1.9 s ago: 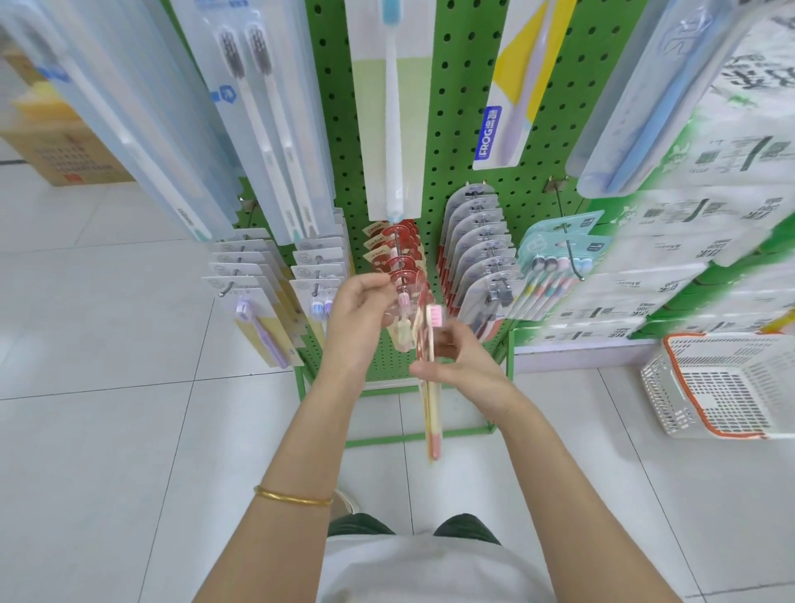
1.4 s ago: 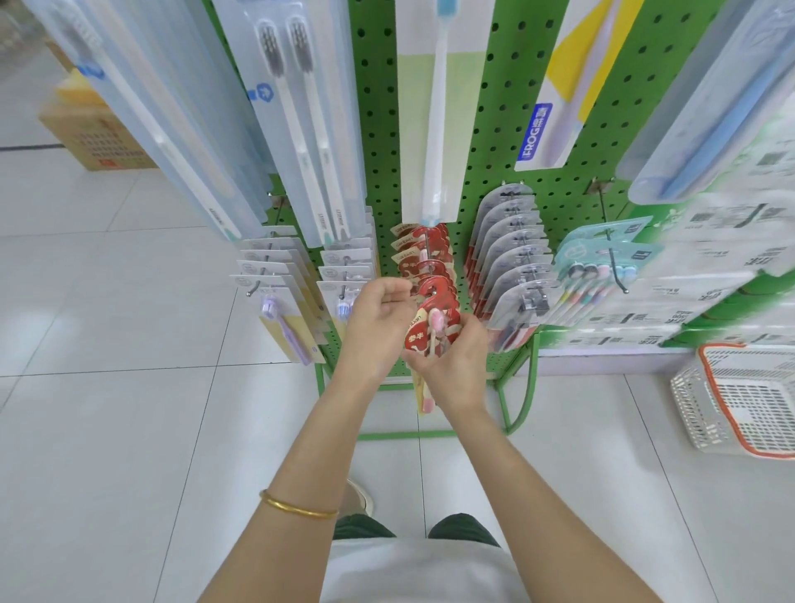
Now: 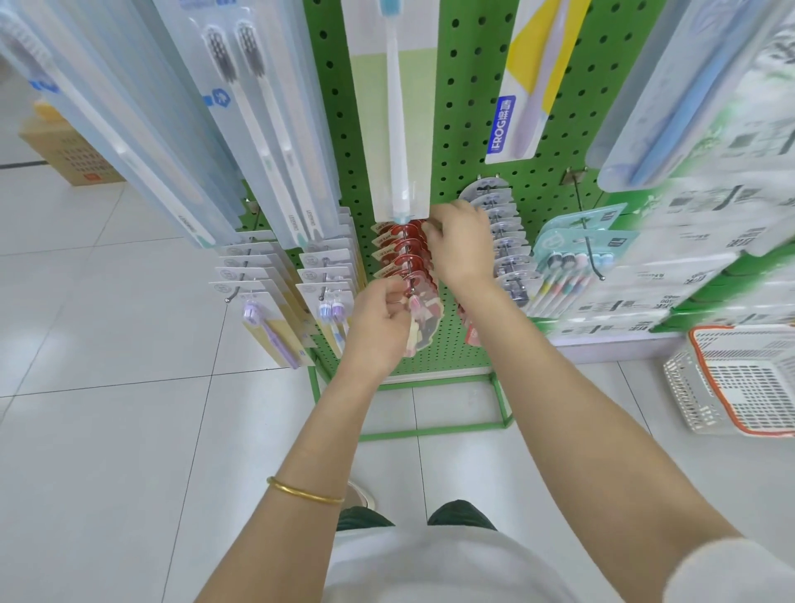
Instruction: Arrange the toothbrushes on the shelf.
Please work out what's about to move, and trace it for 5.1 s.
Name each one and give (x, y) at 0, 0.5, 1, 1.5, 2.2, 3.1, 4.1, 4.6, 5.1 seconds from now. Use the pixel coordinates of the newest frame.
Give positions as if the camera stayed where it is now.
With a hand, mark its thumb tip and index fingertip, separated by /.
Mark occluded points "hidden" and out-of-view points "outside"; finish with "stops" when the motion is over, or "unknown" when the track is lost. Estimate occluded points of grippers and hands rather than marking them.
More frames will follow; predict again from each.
red and yellow toothbrush pack: hidden (411, 240) (450, 279) (522, 317) (504, 357) (557, 315) (492, 358) (484, 396) (446, 383)
left hand: (395, 309)/(403, 281) (387, 304)/(398, 275) (402, 312)/(418, 282) (482, 289)/(459, 261) (496, 268)/(494, 292) (542, 411)/(516, 317) (480, 292)/(471, 282) (463, 306)/(475, 307) (398, 320)/(412, 307)
right hand: (434, 217)/(429, 215) (422, 221)/(425, 225) (461, 243)/(461, 250) (556, 241)/(546, 242) (526, 317)/(518, 337) (590, 293)/(571, 300) (509, 344)/(507, 338) (498, 373)/(452, 349) (419, 365)/(438, 332)

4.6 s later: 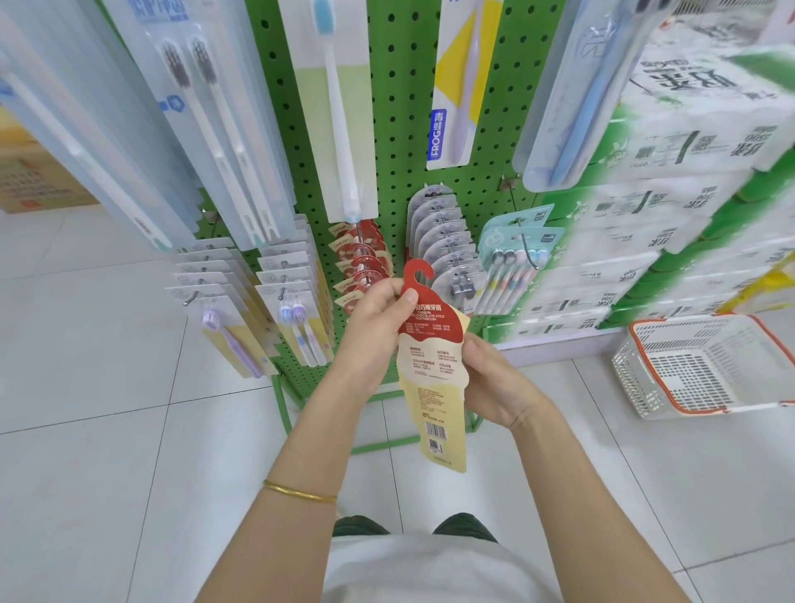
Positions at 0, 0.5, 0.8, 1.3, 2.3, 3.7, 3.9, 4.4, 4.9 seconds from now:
red and yellow toothbrush pack: (434, 367) (384, 361) (349, 326) (330, 281) (378, 299) stops
red and yellow toothbrush pack: hidden hidden hidden hidden hidden (414, 268) (442, 283) (473, 348) (471, 336)
left hand: (413, 293)/(425, 293) (355, 311)/(367, 298) (342, 304)/(355, 289) (350, 302)/(354, 276) (354, 308)/(357, 276) (384, 294)/(374, 255) (412, 278)/(400, 251) (476, 284)/(462, 282) (468, 278)/(419, 240)
right hand: (444, 344)/(406, 333) (376, 350)/(395, 324) (348, 344)/(396, 304) (349, 302)/(381, 295) (397, 240)/(397, 223) (431, 234)/(427, 242) (466, 231)/(458, 232) (506, 255)/(501, 253) (485, 281)/(474, 298)

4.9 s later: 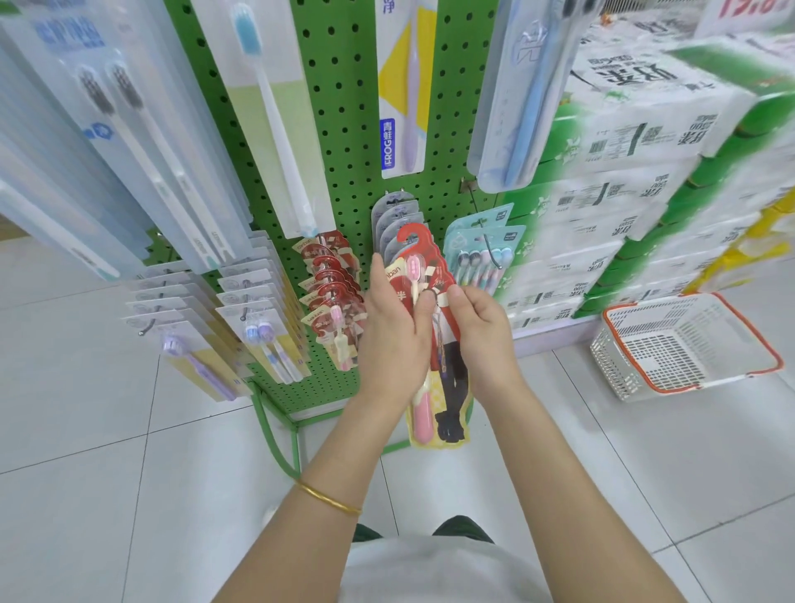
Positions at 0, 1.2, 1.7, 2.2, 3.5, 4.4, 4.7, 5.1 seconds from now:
red and yellow toothbrush pack: (436, 342) (444, 310) (410, 356) (406, 380) (327, 322) (327, 314) (344, 317) (341, 326)
left hand: (427, 284)/(377, 250) (437, 339)/(440, 336) (389, 264)/(383, 261) (384, 287)/(392, 286) (313, 304)/(317, 283) (320, 314)/(318, 286) (324, 315)/(324, 288) (320, 318)/(324, 282)
right hand: (446, 286)/(436, 304) (464, 300)/(462, 292) (429, 340)/(425, 332) (410, 356)/(375, 334) (309, 339)/(354, 313) (322, 314)/(357, 300) (359, 334)/(372, 297) (350, 223)/(342, 217)

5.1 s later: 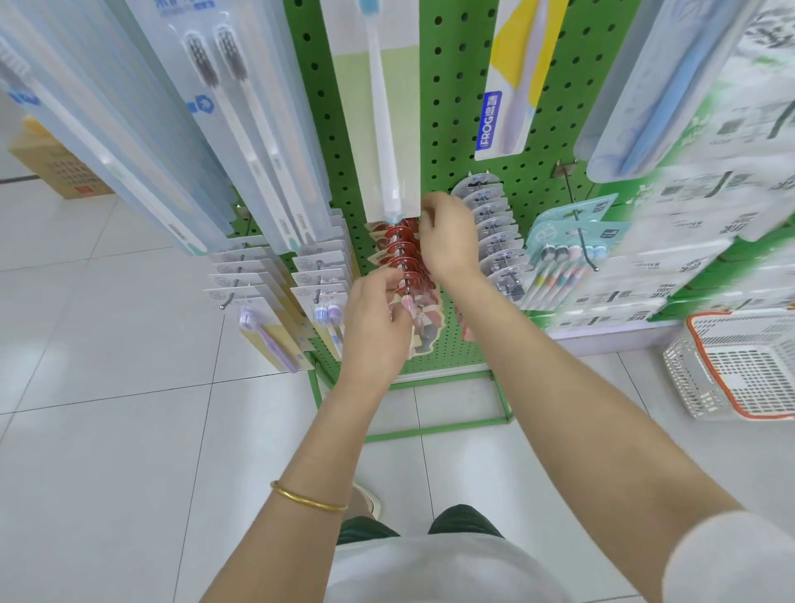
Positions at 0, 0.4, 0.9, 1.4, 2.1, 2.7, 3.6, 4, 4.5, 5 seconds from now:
red and yellow toothbrush pack: hidden hidden (412, 232) (459, 250) (511, 318) (512, 352) (569, 315) (549, 309) (504, 355) (482, 373)
left hand: (393, 310)/(400, 271) (393, 302)/(401, 267) (395, 297)/(407, 263) (420, 301)/(438, 270) (532, 268)/(501, 248) (514, 276)/(477, 269) (554, 414)/(537, 304) (527, 395)/(559, 361) (509, 294)/(499, 287) (467, 279)/(476, 286)
right hand: (431, 208)/(421, 201) (413, 199)/(411, 202) (430, 198)/(425, 201) (480, 206)/(473, 216) (558, 229)/(552, 226) (539, 303)/(524, 323) (621, 293)/(601, 302) (574, 305)/(588, 309) (527, 335)/(527, 316) (511, 340)/(479, 338)

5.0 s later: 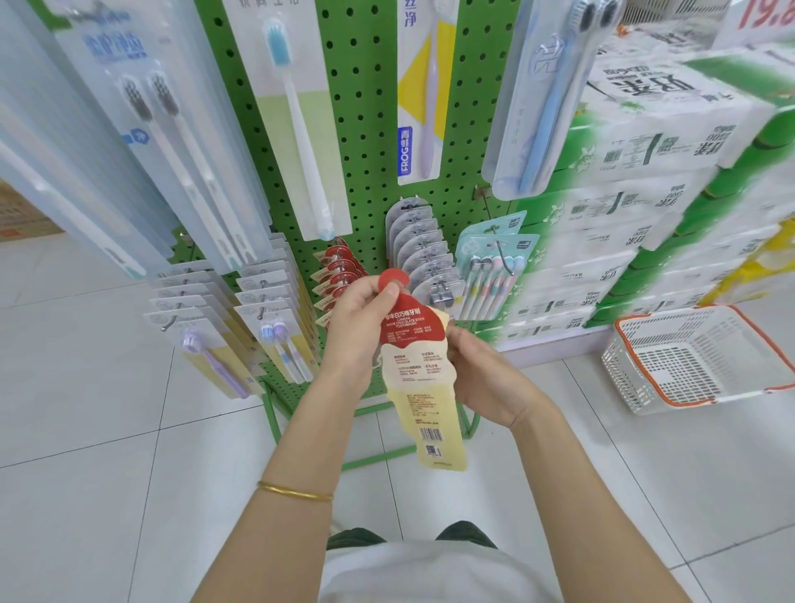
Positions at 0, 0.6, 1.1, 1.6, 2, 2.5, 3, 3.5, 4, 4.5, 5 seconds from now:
red and yellow toothbrush pack: (420, 370) (391, 378) (361, 348) (347, 320) (349, 322) (351, 329) (345, 320) stops
white and yellow twin toothbrush pack: (284, 344) (284, 344) (284, 344) (284, 344) (284, 344) (284, 344) (300, 342) (305, 360) (308, 393) (360, 429) (391, 384)
left hand: (395, 284)/(404, 289) (341, 311)/(346, 289) (315, 321)/(319, 296) (310, 324)/(317, 296) (307, 330)/(315, 303) (296, 350)/(302, 325) (227, 360)/(238, 339) (212, 366)/(225, 350) (264, 366)/(265, 356) (312, 363)/(316, 368) (362, 426)/(357, 390)
right hand: (434, 332)/(411, 336) (365, 371)/(378, 337) (323, 352)/(371, 319) (315, 320)/(364, 311) (315, 331)/(372, 305) (354, 334)/(367, 303) (279, 303)/(277, 294) (279, 305)/(271, 305) (286, 320)/(273, 324) (343, 408)/(343, 430) (379, 375)/(377, 385)

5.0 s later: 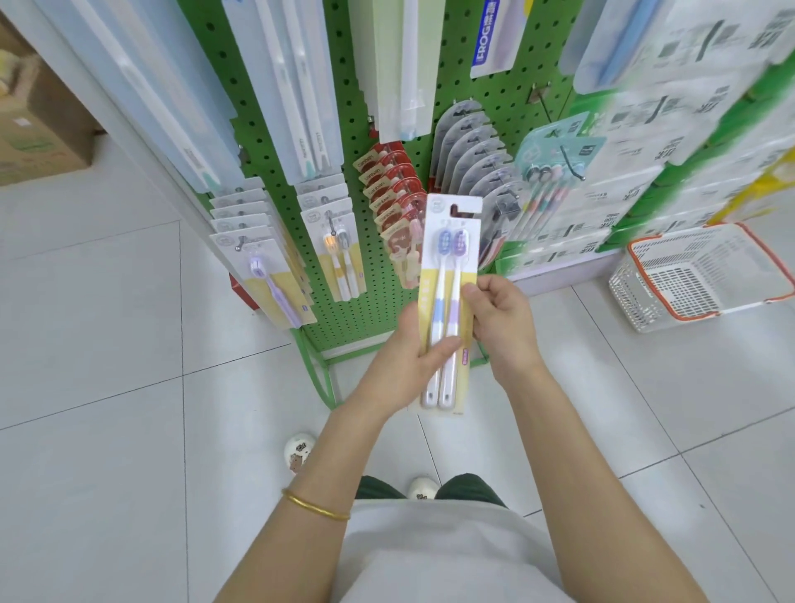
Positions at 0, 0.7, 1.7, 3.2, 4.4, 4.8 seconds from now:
white and yellow twin toothbrush pack: (446, 305) (490, 274) (420, 325) (350, 294) (319, 258) (319, 258)
left hand: (457, 333)/(442, 301) (453, 364)/(451, 288) (395, 262)/(398, 265) (309, 266)/(310, 248) (289, 262)/(293, 229) (285, 247)/(291, 212)
right hand: (464, 285)/(461, 295) (511, 261)/(494, 267) (431, 309)/(427, 296) (330, 311)/(365, 292) (353, 191)/(339, 186) (345, 190)/(335, 190)

